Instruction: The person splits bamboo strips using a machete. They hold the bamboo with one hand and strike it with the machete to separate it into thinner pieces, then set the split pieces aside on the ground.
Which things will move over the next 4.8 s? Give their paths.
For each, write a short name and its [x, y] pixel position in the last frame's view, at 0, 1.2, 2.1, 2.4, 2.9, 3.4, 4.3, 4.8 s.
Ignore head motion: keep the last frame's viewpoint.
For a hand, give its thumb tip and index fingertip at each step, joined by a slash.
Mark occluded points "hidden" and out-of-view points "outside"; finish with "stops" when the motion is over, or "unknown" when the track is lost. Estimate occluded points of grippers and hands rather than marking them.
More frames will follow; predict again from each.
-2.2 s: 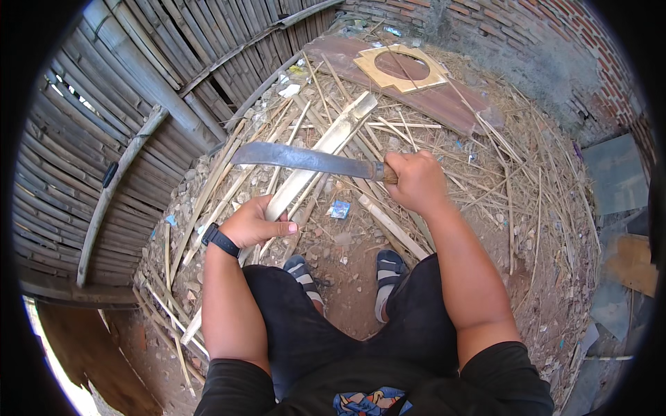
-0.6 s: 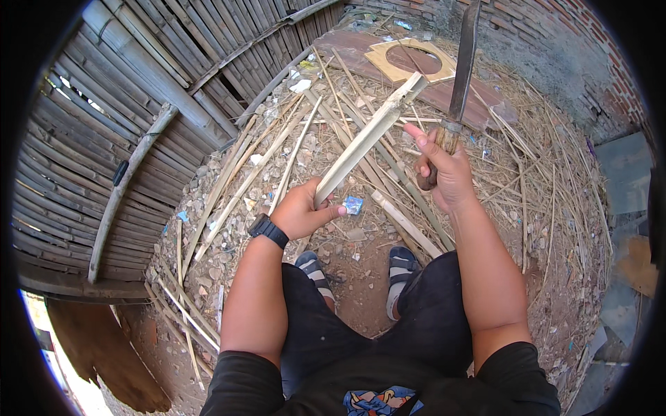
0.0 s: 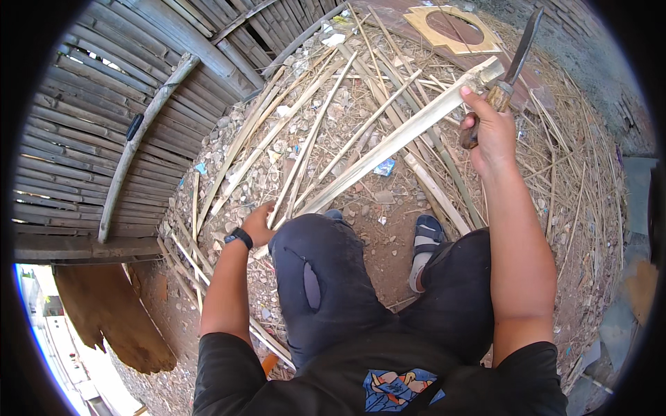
machete with wooden handle: [510, 78] [368, 103] [428, 72] [372, 119] [420, 76] [420, 95] [371, 123] [423, 95]
long pale split bamboo strip: [380, 153] [392, 90] [406, 99] [414, 95] [388, 96] [387, 105] [389, 97] [383, 101]
left hand: [285, 226]/[273, 198] [328, 143]/[312, 143] [331, 150]/[319, 148] [341, 154]/[322, 157] [325, 145]/[309, 145] [320, 141]/[310, 139] [333, 143]/[309, 142] [338, 149]/[300, 147]
right hand: [464, 89]/[480, 99] [434, 152]/[448, 141] [461, 144]/[463, 131] [452, 152]/[456, 139] [461, 145]/[466, 133] [471, 156]/[476, 142] [447, 156]/[452, 142] [468, 154]/[472, 136]

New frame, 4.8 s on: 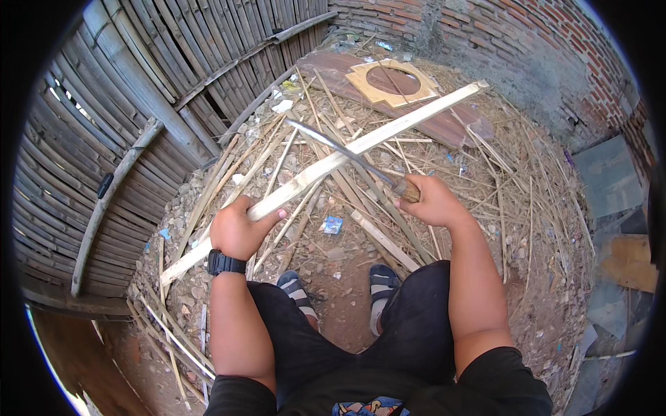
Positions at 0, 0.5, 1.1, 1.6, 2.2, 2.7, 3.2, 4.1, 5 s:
machete with wooden handle: [356, 158] [394, 127] [333, 169] [354, 128] [308, 187] [342, 148] [329, 178] [320, 157] [310, 178]
long pale split bamboo strip: [321, 168] [324, 159] [319, 148] [321, 150] [332, 181] [327, 178] [328, 164] [331, 167] [334, 167]
left hand: [284, 215]/[254, 215] [290, 208]/[259, 211] [286, 205]/[254, 207] [295, 208]/[265, 210] [303, 214]/[278, 215] [299, 214]/[275, 216] [293, 210]/[271, 212] [304, 221]/[281, 222] [289, 210]/[274, 207]
right hand: [400, 203]/[403, 187] [412, 194]/[414, 177] [398, 210]/[396, 192] [393, 190]/[393, 171] [370, 212]/[373, 195] [382, 199]/[386, 186] [390, 208]/[391, 193] [378, 196]/[380, 186] [380, 206]/[378, 191]

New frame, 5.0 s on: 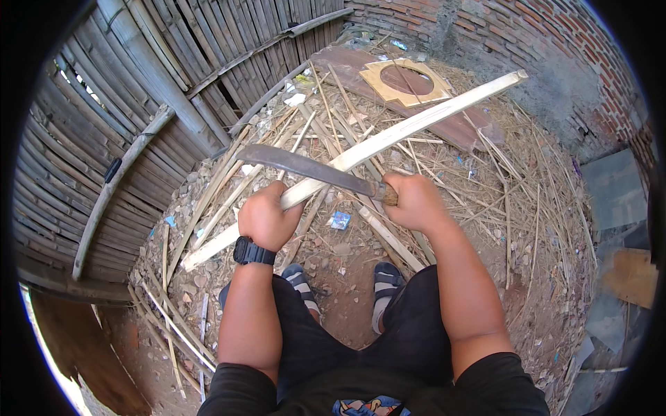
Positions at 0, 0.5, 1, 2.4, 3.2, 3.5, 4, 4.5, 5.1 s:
machete with wooden handle: [321, 172] [357, 142] [324, 173] [395, 118] [362, 132] [321, 204] [300, 256] [300, 251] [293, 271]
long pale split bamboo strip: [346, 161] [334, 160] [334, 151] [337, 158] [341, 144] [313, 201] [264, 246] [302, 270] [281, 261]
left hand: [298, 202]/[283, 198] [293, 200]/[275, 197] [284, 199]/[270, 194] [286, 201]/[271, 199] [278, 197]/[259, 197] [227, 307]/[211, 306] [240, 370]/[226, 371] [257, 380]/[252, 384] [247, 374]/[255, 390]
right hand: [389, 203]/[388, 188] [399, 199]/[403, 188] [390, 205]/[395, 189] [415, 180]/[419, 164] [399, 191]/[410, 173] [381, 247]/[381, 220] [359, 274]/[365, 250] [365, 268]/[364, 247] [355, 264]/[346, 249]

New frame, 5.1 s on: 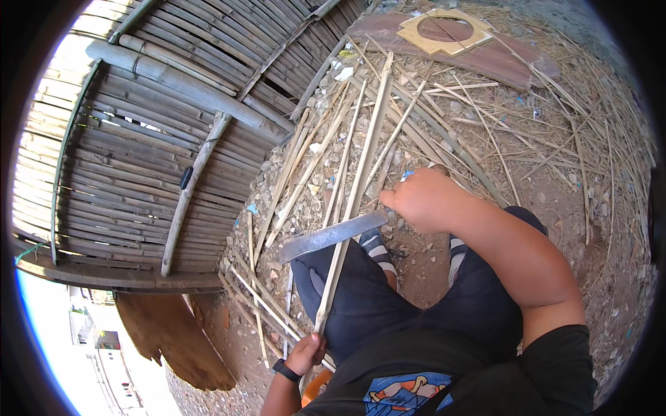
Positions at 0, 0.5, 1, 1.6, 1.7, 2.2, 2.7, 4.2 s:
machete with wooden handle: [349, 229] [335, 272] [334, 260] [342, 256] [374, 126] [347, 207] [391, 84] [402, 82]
right hand: [408, 215]/[399, 202] [397, 244]/[389, 233] [396, 230]/[388, 222] [404, 213]/[396, 207] [418, 175]/[414, 165] [416, 190]/[407, 181] [433, 135]/[437, 113] [449, 126]/[446, 116]

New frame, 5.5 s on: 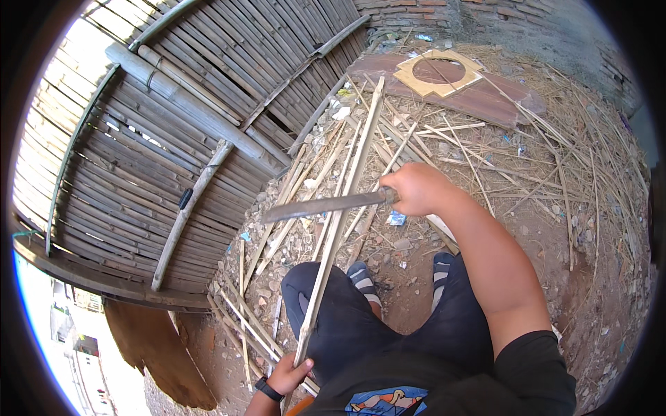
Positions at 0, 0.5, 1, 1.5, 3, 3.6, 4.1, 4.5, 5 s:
machete with wooden handle: [331, 204] [321, 242] [321, 229] [327, 247] [360, 158] [325, 196] [344, 163] [368, 150] [336, 244]
long pale split bamboo strip: [333, 239] [330, 223] [327, 207] [321, 270] [326, 257] [312, 254] stops
left hand: [309, 361]/[310, 369] [337, 314]/[323, 322] [326, 334]/[311, 332] [318, 384]/[307, 388] [315, 381]/[304, 380] [316, 387]/[304, 385] [313, 386]/[303, 381] stops
right hand: [402, 201]/[394, 188] [394, 213]/[387, 206] [388, 209]/[386, 199] [377, 243]/[374, 232] [400, 194]/[398, 187] [383, 215]/[378, 207] [395, 195]/[389, 179] [407, 185]/[405, 175] [384, 213]/[377, 205]

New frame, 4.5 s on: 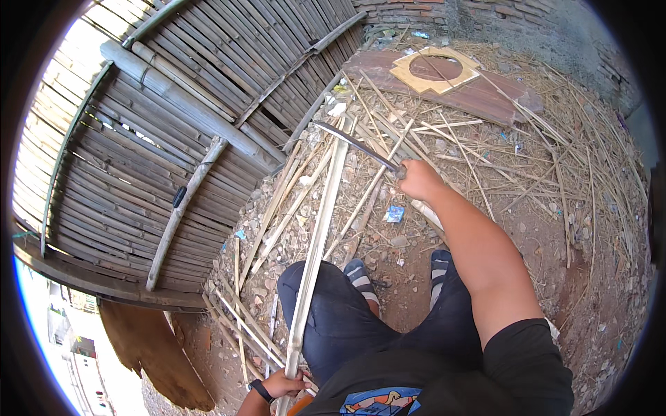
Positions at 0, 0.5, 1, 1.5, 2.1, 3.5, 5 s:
machete with wooden handle: [361, 147] [330, 243] [334, 201] [327, 217] [313, 255] [311, 244] [319, 212]
long pale split bamboo strip: [314, 255] [309, 254] [314, 248] [318, 251] [300, 226] [298, 213] [314, 225]
left hand: [309, 385]/[304, 379] [310, 385]/[307, 382] [313, 384]/[308, 382] [318, 380]/[299, 386] [313, 346]/[291, 352] [322, 336]/[297, 345] [325, 363]/[305, 362]
right hand: [402, 182]/[399, 171] [379, 211]/[372, 203] [395, 200]/[386, 189] [389, 209]/[386, 201] [375, 218]/[368, 211] [376, 209]/[369, 199] [386, 191]/[386, 183]

